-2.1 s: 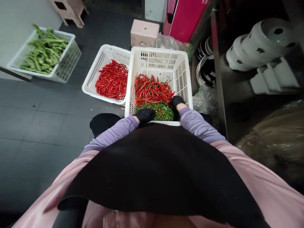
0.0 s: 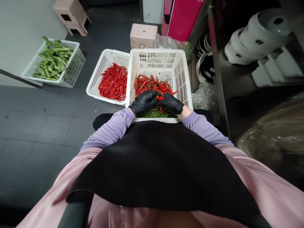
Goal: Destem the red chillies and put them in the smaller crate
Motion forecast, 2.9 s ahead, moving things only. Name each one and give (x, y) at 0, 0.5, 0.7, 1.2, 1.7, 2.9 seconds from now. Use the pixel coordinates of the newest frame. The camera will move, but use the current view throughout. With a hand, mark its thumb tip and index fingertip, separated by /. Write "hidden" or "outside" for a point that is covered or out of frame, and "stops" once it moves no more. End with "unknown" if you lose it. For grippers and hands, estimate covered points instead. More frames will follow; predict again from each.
handful of red chillies: (161, 98) (162, 98) (165, 98) (160, 98) (158, 102) (176, 96)
left hand: (158, 99)/(160, 97) (157, 91)/(156, 94) (164, 104)/(161, 106) (157, 105)/(155, 105) (157, 96)/(154, 98) (173, 98)/(165, 105)
right hand: (150, 103)/(154, 100) (156, 97)/(160, 96) (158, 95)/(162, 94) (153, 98)/(159, 100) (150, 104)/(157, 103) (174, 87)/(178, 91)

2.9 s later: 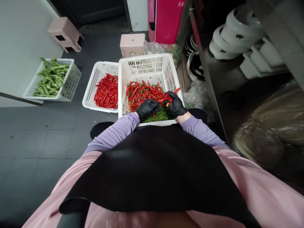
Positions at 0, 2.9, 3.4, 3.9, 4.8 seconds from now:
handful of red chillies: (168, 99) (183, 106) (172, 105) (183, 108) (174, 104)
left hand: (163, 101)/(158, 110) (167, 100)/(166, 101) (150, 100)/(149, 102) (166, 101)/(167, 102) (163, 98)/(162, 95)
right hand: (164, 90)/(169, 93) (173, 101)/(178, 102) (164, 103)/(167, 102) (174, 105)/(178, 106) (168, 98)/(170, 103)

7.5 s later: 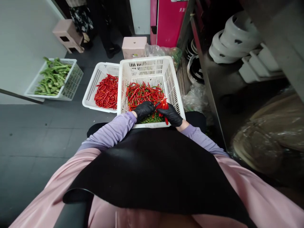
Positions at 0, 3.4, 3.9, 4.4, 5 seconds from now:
handful of red chillies: hidden (170, 103) (158, 114) (170, 104) (170, 102)
left hand: (159, 105)/(152, 111) (155, 99)/(155, 100) (157, 105)/(154, 108) (154, 100)/(153, 100) (156, 103)/(156, 103)
right hand: (155, 108)/(157, 107) (161, 100)/(167, 104) (150, 111)/(153, 113) (163, 99)/(163, 101) (162, 100)/(166, 102)

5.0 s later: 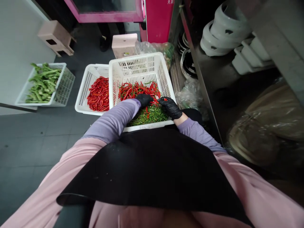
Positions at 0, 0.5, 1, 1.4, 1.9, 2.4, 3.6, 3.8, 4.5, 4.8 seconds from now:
handful of red chillies: (164, 101) (159, 98) (150, 110) (151, 114) (149, 107) hidden (162, 107) (166, 105) (154, 107) (158, 99)
left hand: (151, 103)/(151, 102) (154, 104)/(151, 105) (148, 101)/(144, 108) (150, 101)/(145, 108) (151, 97)/(147, 110) (146, 106)/(143, 110) (143, 105)/(145, 103) (144, 108)/(144, 106) (150, 108)/(146, 107) (145, 106)/(136, 111)
right hand: (155, 100)/(160, 101) (149, 95)/(152, 98) (145, 104)/(148, 105) (141, 107)/(146, 110) (141, 106)/(143, 102) unknown

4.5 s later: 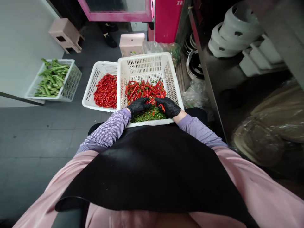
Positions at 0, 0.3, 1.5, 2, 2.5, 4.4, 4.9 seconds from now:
handful of red chillies: (160, 104) (163, 97) (151, 101) (155, 110) (155, 106) (173, 88) (176, 96)
left hand: (156, 105)/(151, 105) (151, 103)/(142, 108) (153, 103)/(147, 98) (153, 101)/(146, 104) (152, 109)/(150, 103) (152, 106)/(152, 105) (156, 101)/(159, 98)
right hand: (151, 97)/(157, 100) (155, 97)/(158, 99) (142, 102)/(145, 101) (146, 102)/(148, 106) (148, 98)/(149, 101) (165, 83)/(169, 87) (169, 91)/(168, 92)

